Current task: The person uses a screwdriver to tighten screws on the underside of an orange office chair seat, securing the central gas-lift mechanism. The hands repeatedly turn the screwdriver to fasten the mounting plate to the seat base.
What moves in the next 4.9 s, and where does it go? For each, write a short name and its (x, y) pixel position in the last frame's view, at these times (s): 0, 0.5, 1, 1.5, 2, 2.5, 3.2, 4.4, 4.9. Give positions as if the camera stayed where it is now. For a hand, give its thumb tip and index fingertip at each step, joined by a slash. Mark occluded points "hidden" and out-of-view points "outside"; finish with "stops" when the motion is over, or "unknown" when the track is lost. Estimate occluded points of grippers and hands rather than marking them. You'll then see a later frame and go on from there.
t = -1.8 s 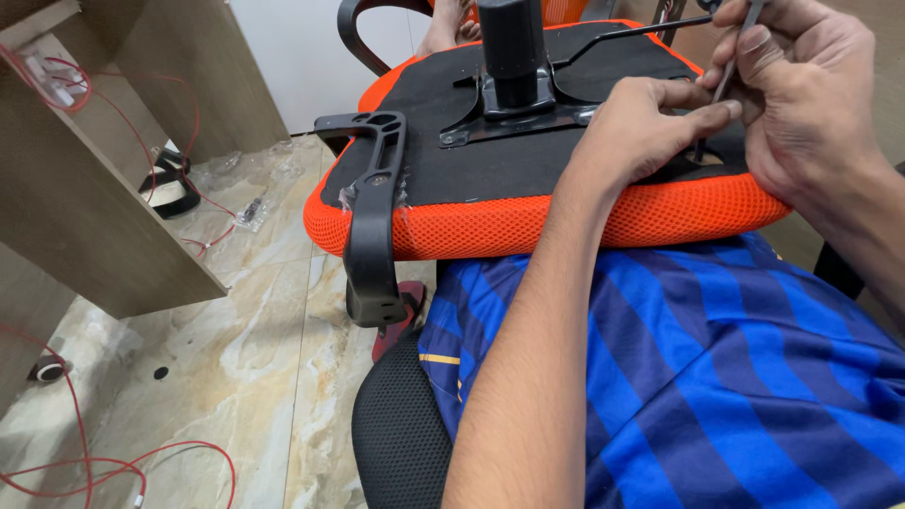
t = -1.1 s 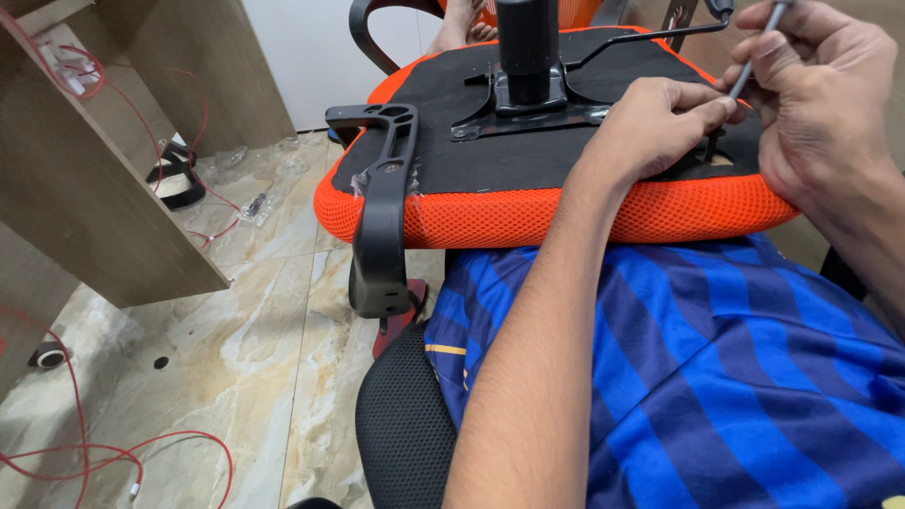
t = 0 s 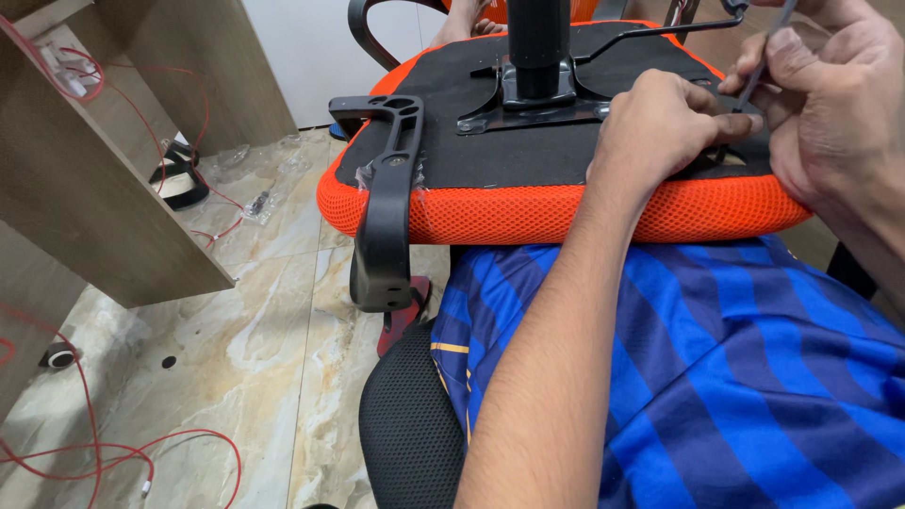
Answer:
screwdriver with red and black handle: (782, 20) (783, 23) (789, 11) (781, 21) (809, 6) (809, 5) (818, 19) (793, 19) (785, 27)
left hand: (753, 128)/(723, 115) (763, 108)/(744, 96) (757, 117)/(734, 102) (748, 119)/(726, 111) (764, 122)/(713, 123) (744, 114)/(728, 98) (759, 127)/(718, 132) (742, 124)/(710, 119) (752, 115)/(720, 112)
right hand: (773, 30)/(762, 18) (778, 26)/(773, 45) (780, 37)/(762, 30) (757, 35)/(757, 38) (750, 39)/(756, 19) (773, 29)/(762, 15) (773, 23)/(769, 28) (757, 32)/(751, 41) (752, 38)/(757, 39)

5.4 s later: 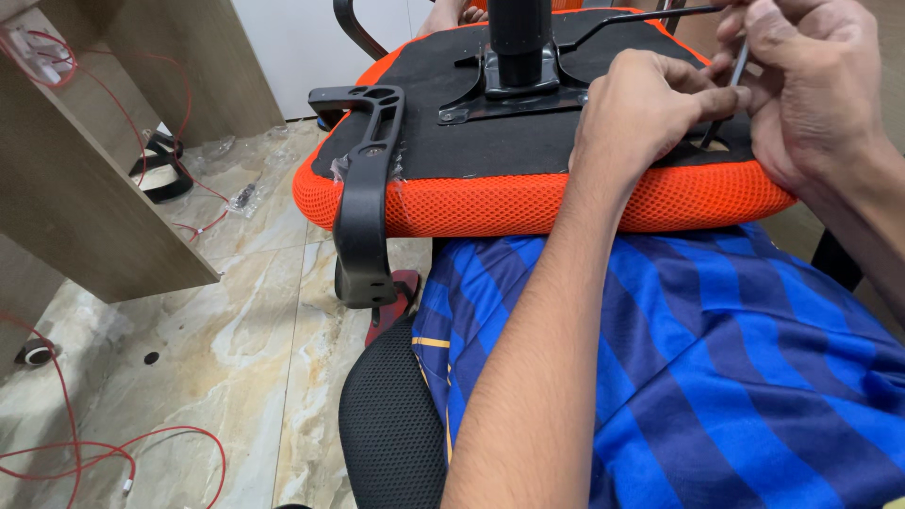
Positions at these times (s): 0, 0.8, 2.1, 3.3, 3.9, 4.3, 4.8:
screwdriver with red and black handle: (745, 35) (763, 40) (577, 141) stops
left hand: (742, 103)/(701, 100) (735, 84)/(701, 90) (653, 65)/(634, 69) (615, 86)/(579, 77) (611, 96)/(585, 84) (601, 87)/(578, 89) (598, 93)/(581, 90)
right hand: (761, 23)/(751, 38) (787, 15)/(798, 34) (671, 61)/(657, 70) (606, 83)/(605, 64) (606, 88)/(609, 68) (608, 91)/(604, 74) (598, 90)/(594, 62)

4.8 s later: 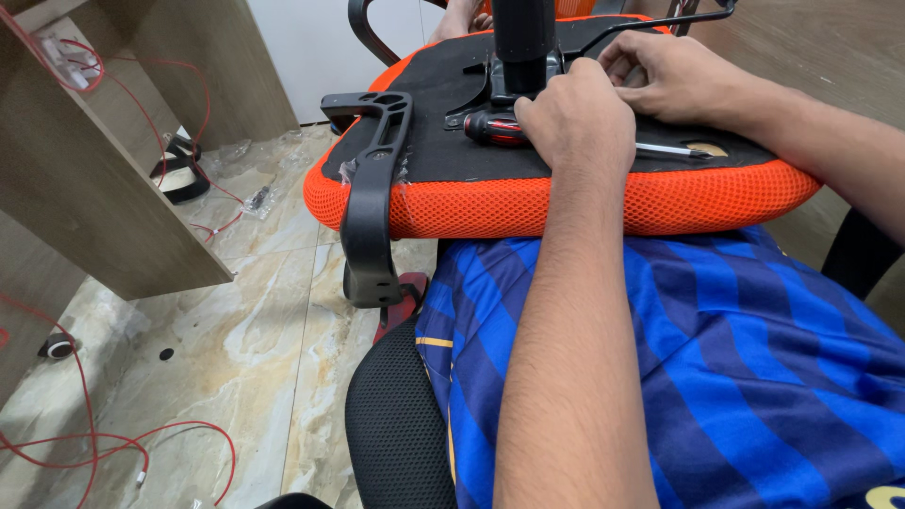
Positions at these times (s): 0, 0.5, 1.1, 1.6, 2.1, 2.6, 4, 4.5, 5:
left hand: (607, 97)/(591, 93) (603, 91)/(582, 91) (606, 97)/(571, 84) (617, 95)/(566, 70) (605, 97)/(563, 58) (610, 83)/(582, 85) (614, 83)/(600, 90) (613, 86)/(595, 91) (623, 80)/(601, 90)
right hand: (608, 94)/(605, 66) (606, 91)/(620, 79) (609, 95)/(597, 75) (618, 93)/(618, 89) (616, 94)/(625, 92) (612, 91)/(602, 72) (614, 95)/(616, 88) stops

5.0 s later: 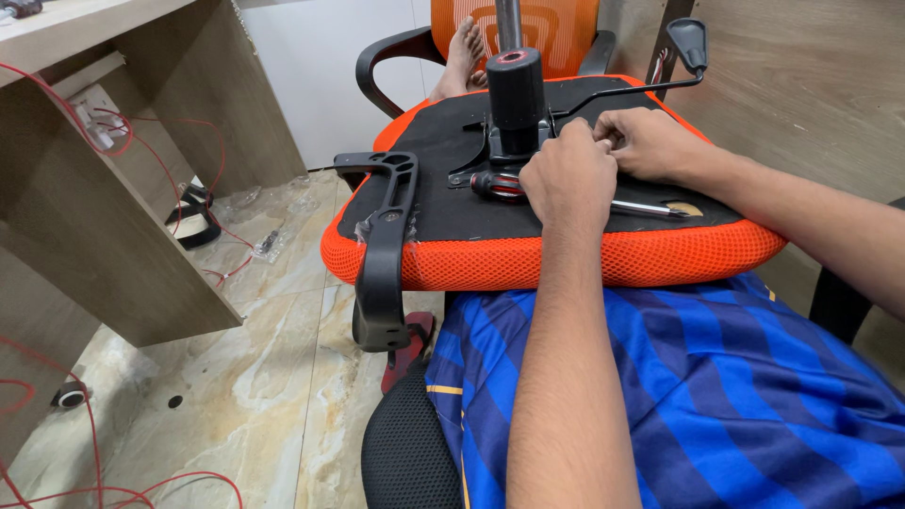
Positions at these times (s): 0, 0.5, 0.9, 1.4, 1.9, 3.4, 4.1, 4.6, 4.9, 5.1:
small dark metal screw: hidden hidden hidden hidden hidden (700, 153) (686, 190) (673, 199) (675, 189) (671, 190)
left hand: (605, 140)/(586, 148) (596, 119)/(587, 144) (583, 129)/(580, 124) (587, 130)/(583, 126) (583, 130)/(571, 123) (627, 183)/(630, 182) (646, 159)/(628, 165) stops
right hand: (596, 155)/(599, 147) (599, 157)/(584, 147) (603, 154)/(591, 140) (604, 154)/(608, 147) (601, 156)/(604, 148) (711, 165)/(691, 149) (702, 195)/(692, 185) (681, 197)/(683, 194) (691, 196)/(673, 179) (690, 187)/(679, 185)

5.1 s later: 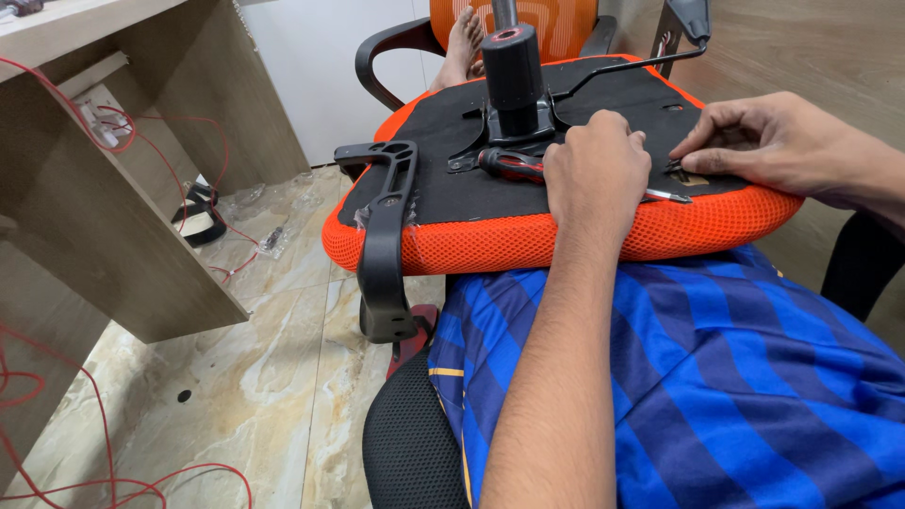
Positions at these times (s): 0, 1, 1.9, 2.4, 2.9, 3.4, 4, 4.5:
left hand: (642, 135)/(625, 142) (643, 135)/(626, 144) (636, 132)/(625, 141) (636, 133)/(626, 140) (635, 136)/(631, 147) (637, 136)/(631, 144) (635, 136)/(629, 141) (619, 112)/(615, 124)
right hand: (694, 163)/(683, 161) (684, 173)/(693, 170) (677, 177)/(685, 163) (695, 170)/(684, 173) (675, 182)/(686, 169) (691, 168)/(677, 170) (701, 164)/(676, 154) (693, 147)/(681, 152)

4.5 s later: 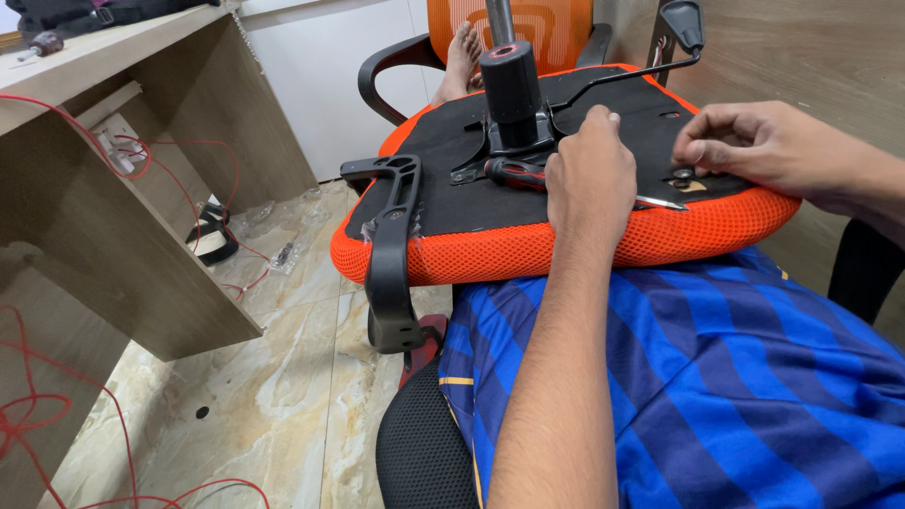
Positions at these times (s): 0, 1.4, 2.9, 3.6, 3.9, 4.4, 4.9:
screwdriver with red and black handle: (581, 188) (675, 72) (688, 79) (703, 81) (699, 86) (703, 80) (687, 79)
left hand: (613, 121)/(610, 132) (613, 118)/(623, 122) (653, 147)/(652, 136) (710, 157)/(692, 133) (687, 158)/(695, 136) (701, 151)/(689, 102) (711, 162)/(686, 149)
right hand: (688, 152)/(677, 157) (690, 84)/(681, 87) (693, 90)/(683, 90) (700, 86)/(699, 92) (693, 99)/(706, 90) (700, 84)/(696, 79) (696, 99)/(698, 82)

